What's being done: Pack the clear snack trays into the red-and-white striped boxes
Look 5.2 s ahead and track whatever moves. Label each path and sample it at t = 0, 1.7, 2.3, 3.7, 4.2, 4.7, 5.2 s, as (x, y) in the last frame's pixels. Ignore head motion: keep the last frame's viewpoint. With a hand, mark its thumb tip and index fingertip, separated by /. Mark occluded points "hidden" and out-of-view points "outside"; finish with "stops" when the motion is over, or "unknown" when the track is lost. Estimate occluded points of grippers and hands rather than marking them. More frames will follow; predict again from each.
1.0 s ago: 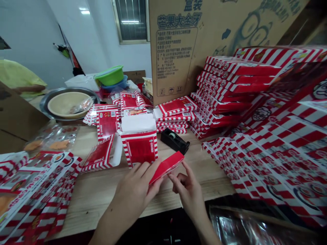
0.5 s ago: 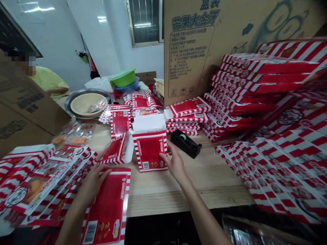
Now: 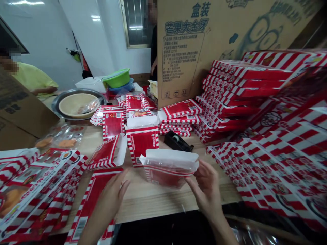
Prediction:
red-and-white striped box: (169, 170) (165, 171) (163, 171) (174, 170) (177, 167) (133, 191) (108, 200)
left hand: (129, 183)/(130, 170) (151, 172)/(157, 169) (149, 177)/(152, 176) (159, 174)/(158, 177) (164, 177)/(176, 169) (129, 188)/(132, 168) unknown
right hand: (186, 176)/(197, 161) (177, 177)/(174, 175) (184, 172)/(178, 171) (195, 149)/(194, 155) (182, 167)/(201, 155) (179, 161)/(176, 157) (153, 149)/(155, 146)

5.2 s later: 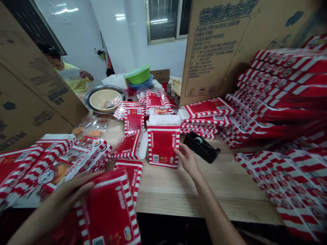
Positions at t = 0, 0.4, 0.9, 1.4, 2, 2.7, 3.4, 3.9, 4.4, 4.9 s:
red-and-white striped box: (134, 190) (120, 191) (131, 184) stops
red-and-white striped box: (163, 144) (189, 164) (207, 183) (216, 185) (221, 183) (216, 181) (207, 177) (204, 180) (215, 178) (218, 176)
right hand: (175, 148)/(175, 145) (204, 176)/(201, 168) (223, 197)/(233, 186) (235, 194)/(233, 189) (219, 188)/(220, 189) (222, 198)/(218, 194) (194, 184)/(190, 185) (209, 196)/(193, 188) (223, 191)/(216, 189) (232, 205)/(227, 197)

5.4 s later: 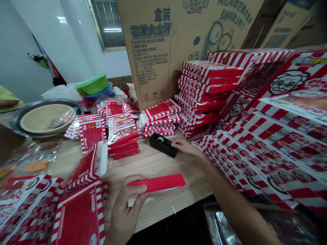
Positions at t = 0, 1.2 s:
red-and-white striped box: (156, 184) (162, 173)
left hand: (142, 190)/(143, 190) (154, 190)/(165, 175)
right hand: (170, 142)/(171, 144) (167, 174)/(179, 155)

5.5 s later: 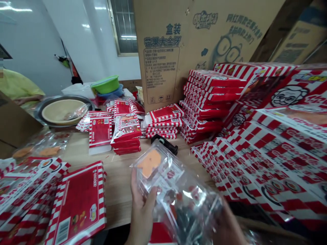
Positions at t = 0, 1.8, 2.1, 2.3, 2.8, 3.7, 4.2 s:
red-and-white striped box: (159, 233) (157, 185) (164, 198) (155, 205) (141, 190) (147, 182) (158, 187)
clear plastic snack tray: (175, 194) hidden outside outside (202, 228) (216, 177) (235, 158)
left hand: (155, 184)/(136, 170) (174, 212)/(169, 180) outside/(184, 203) outside/(179, 219) (156, 221)/(166, 202) (148, 172)/(154, 157) (146, 167)/(139, 156)

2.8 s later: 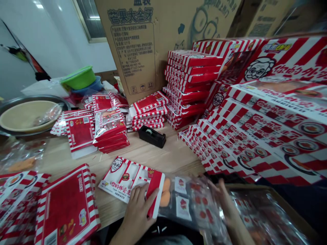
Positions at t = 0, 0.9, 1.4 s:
red-and-white striped box: (133, 184) (136, 175) (146, 179)
clear plastic snack tray: (192, 203) (200, 158) (212, 138)
left hand: (151, 207)/(158, 189) (137, 165)/(142, 150) (133, 161)/(123, 152)
right hand: (217, 177)/(198, 179) (176, 176)/(175, 169) (177, 162)/(176, 148)

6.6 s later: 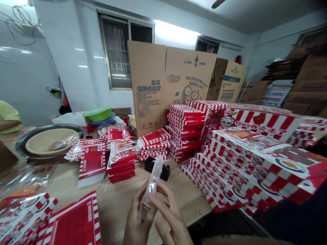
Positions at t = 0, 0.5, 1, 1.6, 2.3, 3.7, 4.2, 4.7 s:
red-and-white striped box: (151, 192) (156, 191) (153, 187) (153, 189) (153, 188) (156, 195) (155, 192) (159, 190)
clear plastic snack tray: (151, 189) (156, 186) (153, 181) hidden hidden hidden hidden hidden
left hand: (151, 203)/(147, 186) (139, 184)/(140, 179) (135, 177)/(143, 169) (142, 180)/(145, 182) (139, 182)/(142, 183) (144, 196)/(143, 196) (145, 191)/(144, 192) (149, 191)/(148, 192)
right hand: (159, 215)/(152, 195) (165, 174)/(165, 172) (169, 171)/(164, 164) (161, 177)/(161, 175) (162, 178)/(162, 179) (175, 164)/(169, 169) (164, 164)/(164, 166) (168, 168)/(168, 168)

